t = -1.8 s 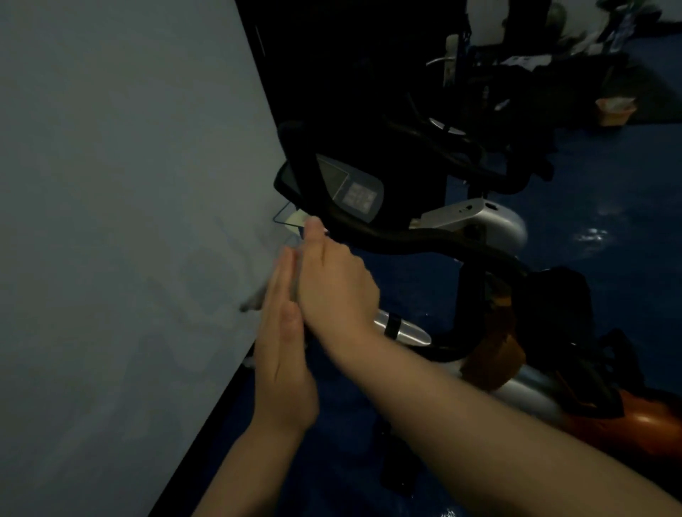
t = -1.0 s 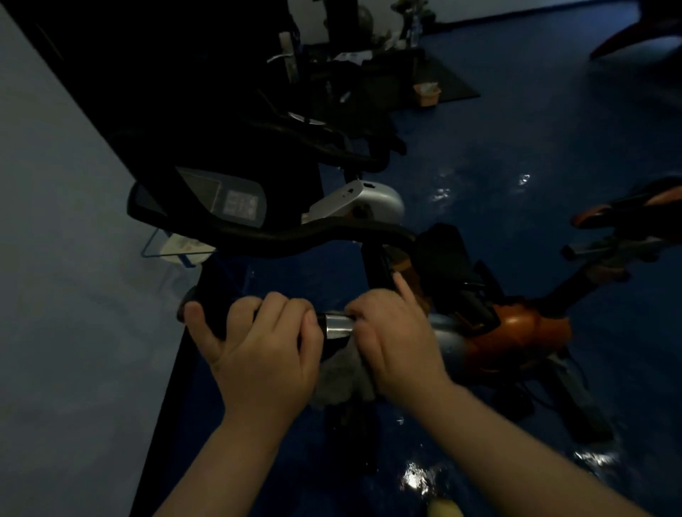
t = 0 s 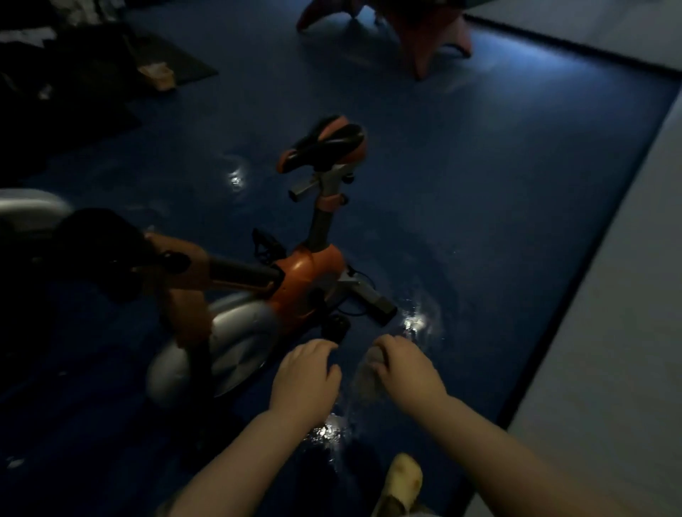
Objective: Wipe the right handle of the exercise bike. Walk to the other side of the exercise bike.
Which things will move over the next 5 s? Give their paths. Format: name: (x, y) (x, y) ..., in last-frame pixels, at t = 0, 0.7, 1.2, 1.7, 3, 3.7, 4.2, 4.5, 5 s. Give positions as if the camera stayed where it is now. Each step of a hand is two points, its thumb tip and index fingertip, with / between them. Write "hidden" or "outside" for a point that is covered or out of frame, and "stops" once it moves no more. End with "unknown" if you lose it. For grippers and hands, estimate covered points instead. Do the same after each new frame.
gray cleaning cloth: (369, 373) (480, 269) (487, 193) (490, 138) (316, 76) (235, 87) (163, 109) (133, 118) outside
left hand: (337, 358)/(337, 335) (449, 263)/(445, 258) (460, 190)/(457, 190) (459, 144)/(452, 144) (310, 84)/(302, 89) (234, 99)/(227, 107) (177, 124)/(171, 134) (154, 128)/(147, 139) (61, 118)/(41, 115)
right hand: (377, 355)/(376, 343) (489, 260)/(482, 254) (494, 185)/(490, 184) (488, 133)/(485, 137) (311, 71)/(308, 76) (226, 82)/(223, 88) (154, 105)/(153, 112) (115, 111)/(112, 120) outside

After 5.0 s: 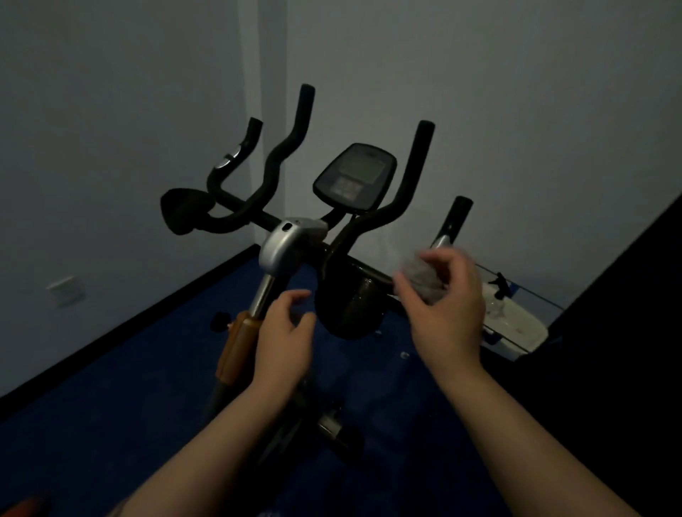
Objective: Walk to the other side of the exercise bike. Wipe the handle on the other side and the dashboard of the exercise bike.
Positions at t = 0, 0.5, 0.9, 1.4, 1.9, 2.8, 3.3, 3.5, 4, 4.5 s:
gray cleaning cloth: (421, 276) (345, 286) (346, 289) (349, 289) (361, 282) (363, 270) (357, 284) (352, 275) (398, 262) (374, 270)
left hand: (310, 310)/(312, 290) (317, 287)/(330, 284) (310, 288)/(329, 283) (296, 278)/(327, 280) (323, 261)/(338, 278) (322, 264)/(333, 279) (316, 266)/(329, 282) (314, 267)/(329, 283) (356, 242)/(356, 248) (348, 263)/(346, 253)
right hand: (398, 275)/(417, 260) (331, 308)/(340, 282) (337, 301)/(341, 281) (339, 340)/(327, 324) (351, 294)/(357, 263) (359, 261)/(366, 262) (355, 282)/(359, 272) (348, 265)/(352, 265) (398, 270)/(391, 252) (369, 277)/(370, 267)

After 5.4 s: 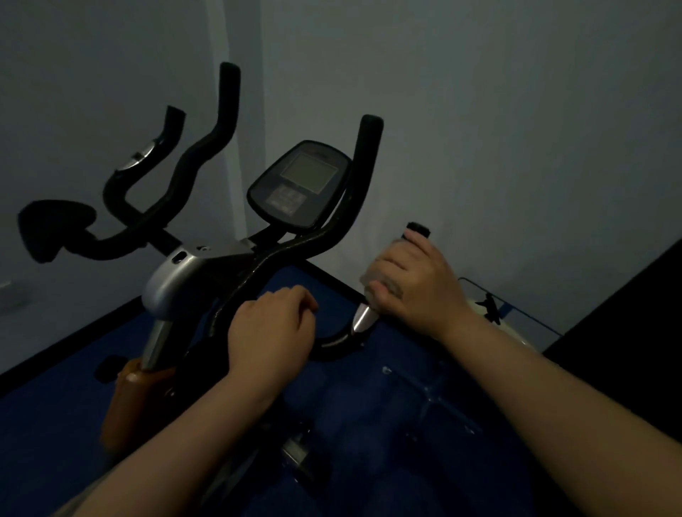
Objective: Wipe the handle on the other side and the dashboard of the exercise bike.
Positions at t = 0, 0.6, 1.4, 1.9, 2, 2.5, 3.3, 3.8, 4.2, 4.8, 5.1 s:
gray cleaning cloth: (380, 284) (399, 228) (385, 270) (336, 320) (292, 298) (270, 320) (367, 316) (387, 288) (408, 258) (412, 229) (400, 279)
left hand: (304, 304)/(314, 301) (306, 304)/(315, 304) (307, 300)/(314, 302) (209, 330)/(218, 312) (211, 325)/(219, 309) (221, 327)/(230, 309) (294, 300)/(307, 297) (294, 299)/(306, 297) (290, 306)/(304, 304) (288, 297)/(301, 294) (288, 297)/(299, 297)
right hand: (370, 271)/(373, 273) (387, 215)/(402, 221) (388, 276)/(385, 249) (291, 338)/(314, 336) (264, 315)/(266, 303) (270, 334)/(267, 295) (339, 324)/(346, 308) (362, 286)/(360, 278) (369, 266)/(373, 269) (424, 211)/(425, 201) (407, 268)/(424, 249)

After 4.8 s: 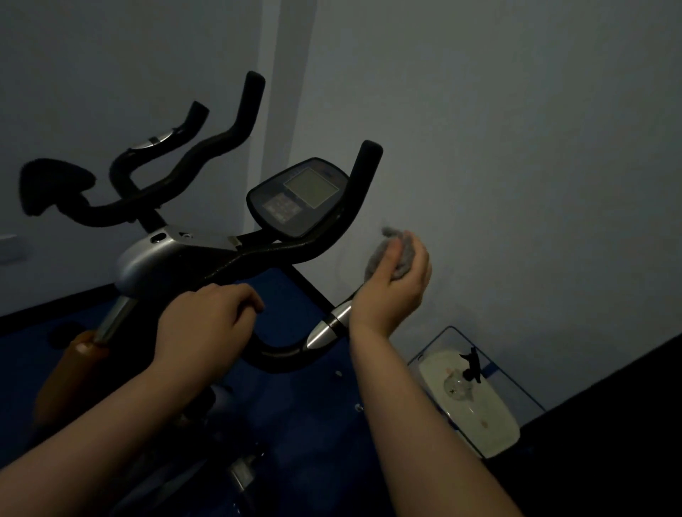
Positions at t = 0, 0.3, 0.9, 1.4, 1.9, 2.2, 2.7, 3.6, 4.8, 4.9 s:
gray cleaning cloth: (389, 257) (368, 305) (238, 322) (225, 314) (189, 299) (184, 299) (218, 267) (266, 233) (340, 199) (341, 195)
left hand: (249, 298)/(264, 298) (250, 298)/(262, 301) (149, 304)/(155, 293) (150, 300)/(159, 300) (115, 305)/(125, 308) (141, 300)/(148, 313) (141, 303)/(156, 306) (226, 230)/(237, 231) (283, 222)/(284, 237) (285, 224)/(284, 241)
right hand: (403, 241)/(407, 232) (376, 295)/(399, 280) (227, 328)/(248, 322) (210, 313)/(225, 314) (163, 319)/(159, 303) (176, 310)/(163, 297) (217, 274)/(215, 264) (260, 225)/(265, 221) (344, 195)/(347, 200) (339, 192)/(344, 195)

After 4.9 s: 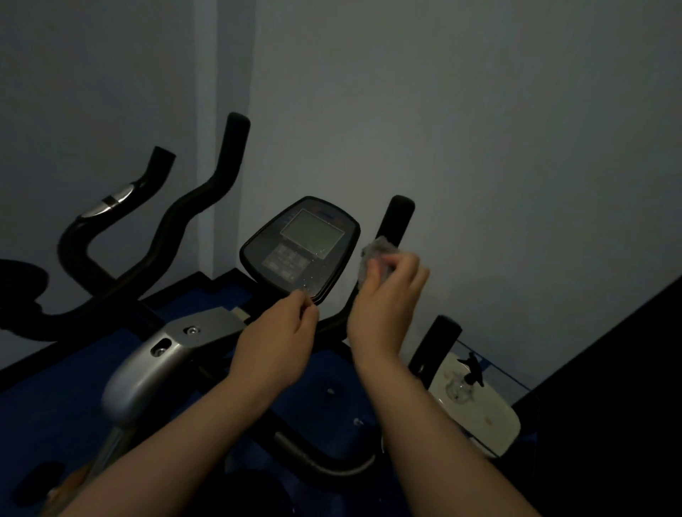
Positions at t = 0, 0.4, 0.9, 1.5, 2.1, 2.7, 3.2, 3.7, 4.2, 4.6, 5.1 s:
gray cleaning cloth: (376, 260) (402, 217) (381, 269) (389, 196) (343, 261) (351, 207) (339, 252) (325, 308) (276, 313) (267, 354) (236, 377)
left hand: (316, 301)/(316, 319) (316, 301)/(311, 324) (314, 301)/(313, 322) (311, 300)/(311, 319) (305, 299)/(307, 315) (304, 299)/(307, 313) (303, 301)/(306, 313) (290, 297)/(296, 313) (219, 418)/(231, 402) (216, 417)/(228, 407) (183, 434)/(195, 434)
right hand: (373, 256)/(380, 259) (412, 206)/(422, 185) (396, 258)/(389, 254) (375, 209)/(384, 206) (375, 290)/(365, 275) (365, 215)/(353, 197) (341, 249)/(346, 260) (322, 294)/(324, 308) (279, 336)/(269, 326) (258, 357)/(249, 331) (233, 379)/(212, 360)

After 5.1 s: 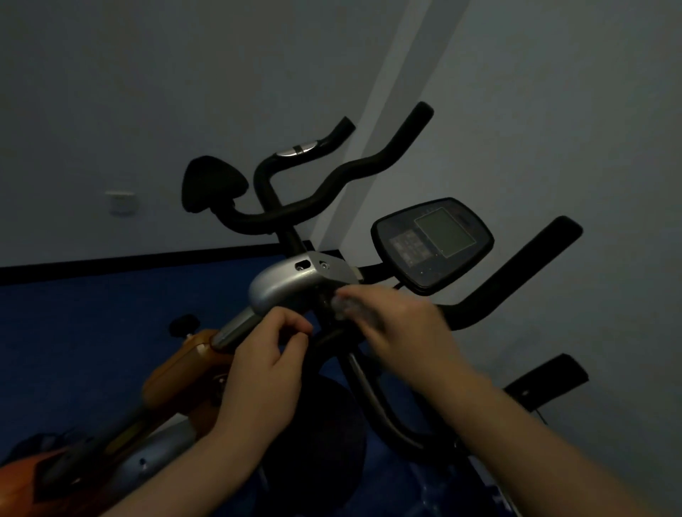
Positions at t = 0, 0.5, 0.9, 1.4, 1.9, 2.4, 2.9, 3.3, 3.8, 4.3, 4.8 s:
gray cleaning cloth: (355, 310) (343, 301) (327, 279) (330, 302) (325, 250) (313, 259) (310, 254) (298, 240) (346, 272) (432, 241) (436, 235)
left hand: (303, 332)/(315, 334) (306, 337)/(314, 341) (308, 340)/(314, 344) (310, 341)/(317, 343) (285, 280)/(290, 279) (281, 267)/(291, 246) (247, 243)/(273, 241) (247, 236)/(274, 235) (348, 213)/(357, 204) (361, 236)/(359, 247) (358, 242)/(358, 250)
right hand: (353, 310)/(342, 288) (326, 309)/(331, 295) (314, 294)/(319, 284) (317, 316)/(309, 308) (318, 230)/(320, 238) (309, 256)/(305, 237) (302, 256)/(292, 233) (291, 284)/(278, 267) (344, 246)/(335, 247) (395, 213)/(413, 191) (410, 203)/(432, 180)

